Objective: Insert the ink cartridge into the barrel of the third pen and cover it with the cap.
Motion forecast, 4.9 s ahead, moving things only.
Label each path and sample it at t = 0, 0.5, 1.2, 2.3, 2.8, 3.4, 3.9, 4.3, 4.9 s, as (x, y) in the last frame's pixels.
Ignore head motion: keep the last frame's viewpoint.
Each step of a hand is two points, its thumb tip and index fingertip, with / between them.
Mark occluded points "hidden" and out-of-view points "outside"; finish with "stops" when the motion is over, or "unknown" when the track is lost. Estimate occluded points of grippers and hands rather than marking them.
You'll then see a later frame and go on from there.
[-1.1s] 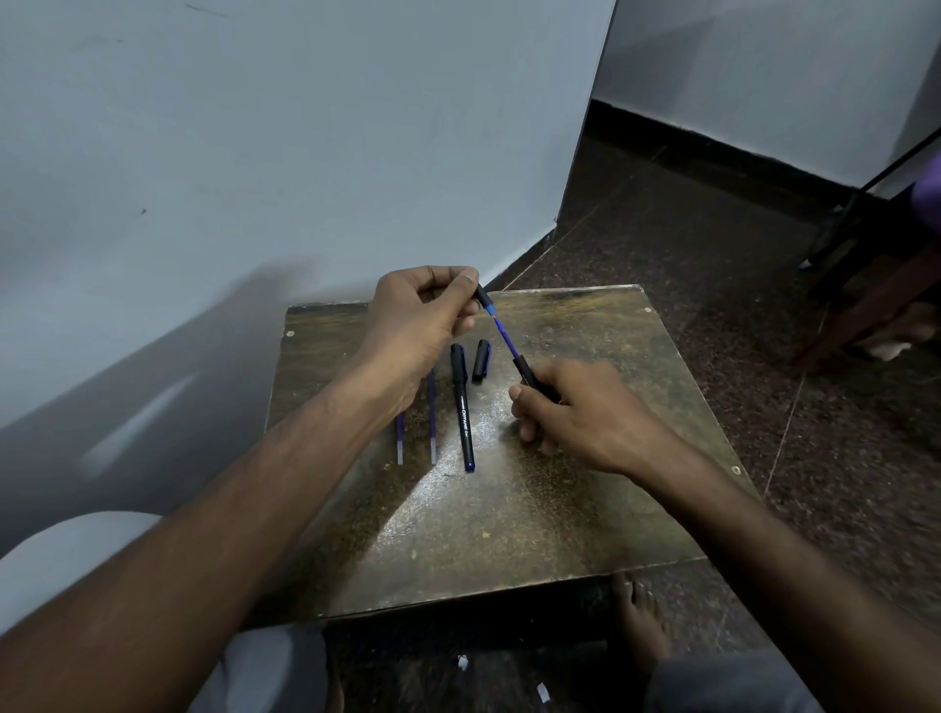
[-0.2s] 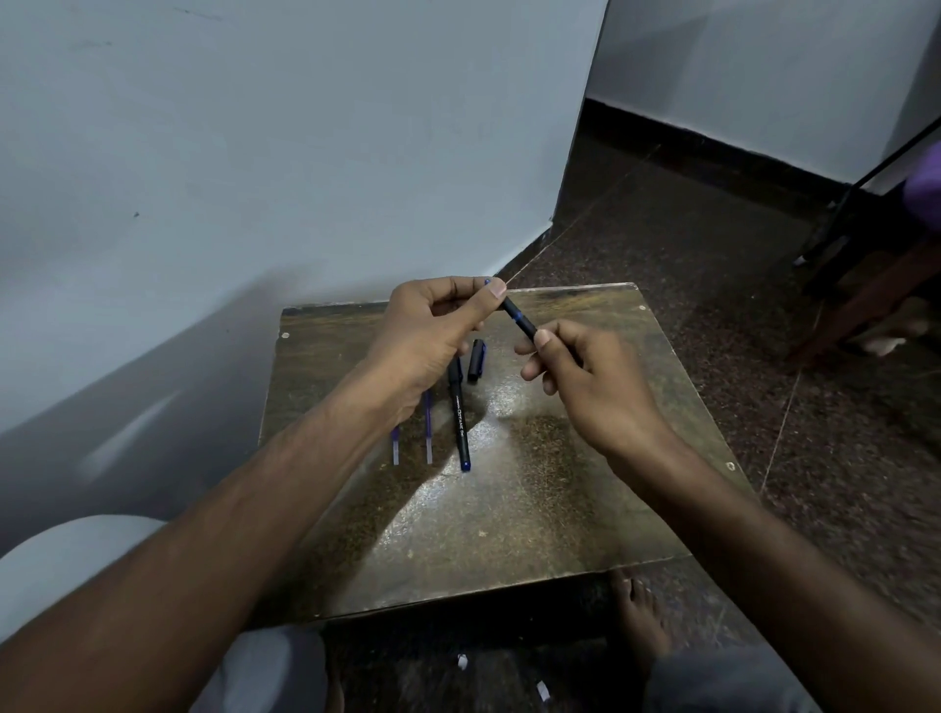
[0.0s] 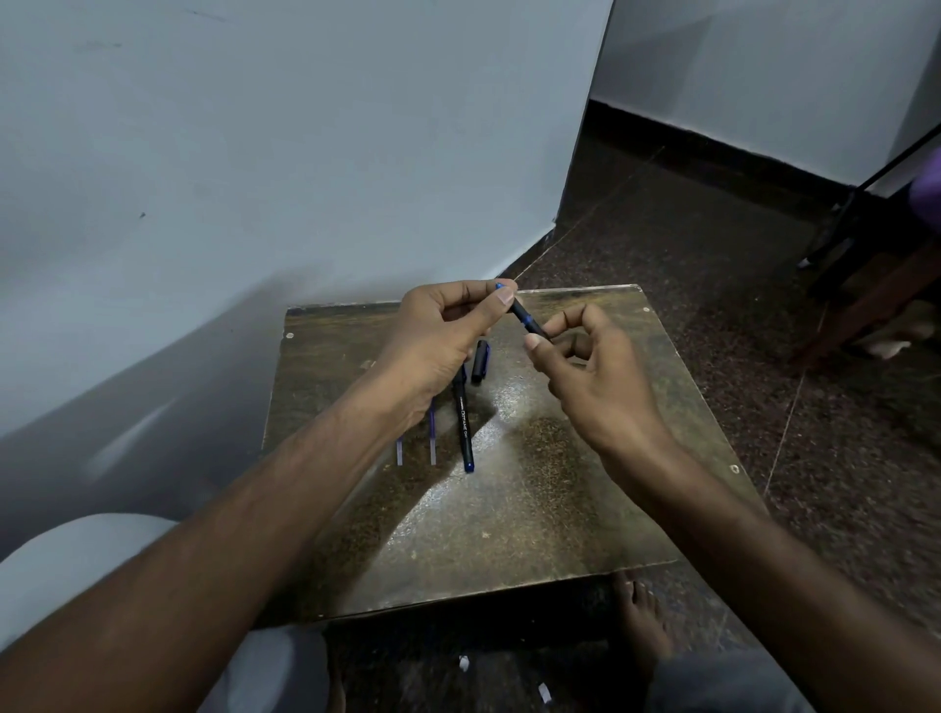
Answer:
black pen barrel: (563, 354) (557, 368) (556, 369) (541, 390) (561, 388) (572, 382) (547, 383) stops
blue ink cartridge with black grip tip: (520, 312) (523, 316) (521, 314) (520, 327) (534, 313) (545, 303) (512, 337) (511, 342) hidden
black pen cap with blue clip: (481, 362) (481, 362) (481, 362) (481, 362) (499, 366) (517, 371) (478, 299) (478, 302) (511, 332)
left hand: (505, 292)/(508, 292) (507, 303)/(517, 300) (506, 305)/(514, 299) (508, 303)/(520, 310) (501, 330)/(487, 320) (519, 361)/(496, 368) (479, 287)/(474, 294) (476, 289)/(462, 283) (509, 321)/(497, 321)
right hand: (529, 332)/(539, 331) (554, 315)/(524, 341) (547, 319)/(523, 344) (521, 352)/(501, 354) (539, 343)/(517, 356) (546, 337)/(526, 349) (533, 355)/(511, 368) (532, 356)/(511, 369) (529, 359)/(515, 388)

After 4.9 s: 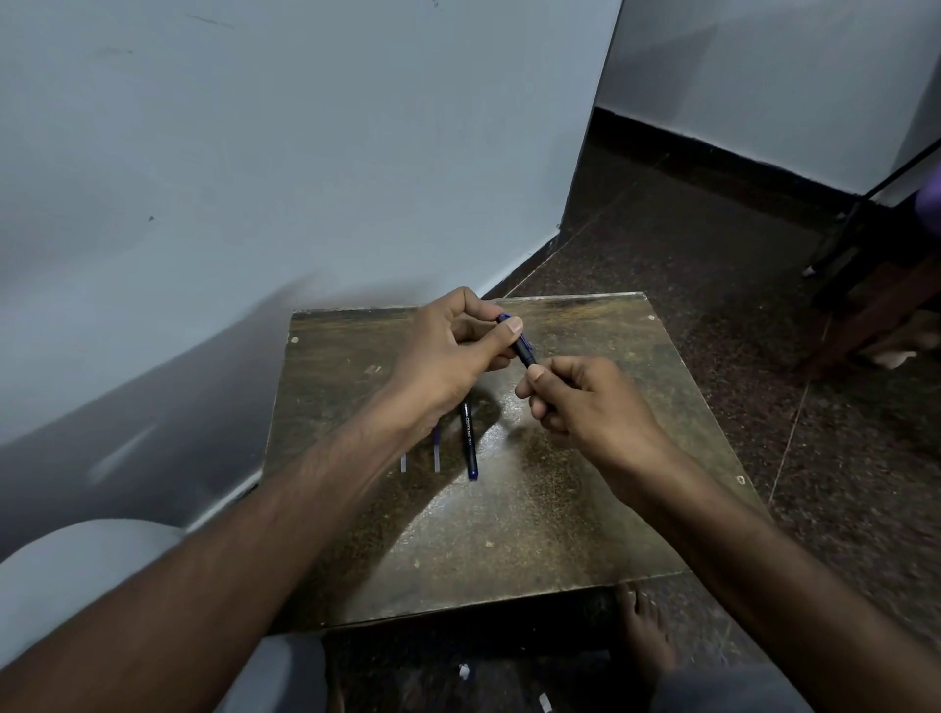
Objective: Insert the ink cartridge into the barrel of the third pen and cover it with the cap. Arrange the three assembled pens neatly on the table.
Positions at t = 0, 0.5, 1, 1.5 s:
black pen barrel: (547, 394) (520, 424) (512, 431) (499, 430)
black pen cap with blue clip: (518, 340) (513, 349) (500, 366) (485, 368)
thin blue ink refill: (404, 462) (404, 462) (404, 462) (416, 422)
left hand: (515, 328)/(503, 328) (503, 322)/(504, 323) (426, 360)/(391, 378) (448, 399)/(431, 406)
right hand: (534, 366)/(520, 396) (506, 389)/(503, 387) (495, 396)/(502, 383) (487, 395)/(498, 370)

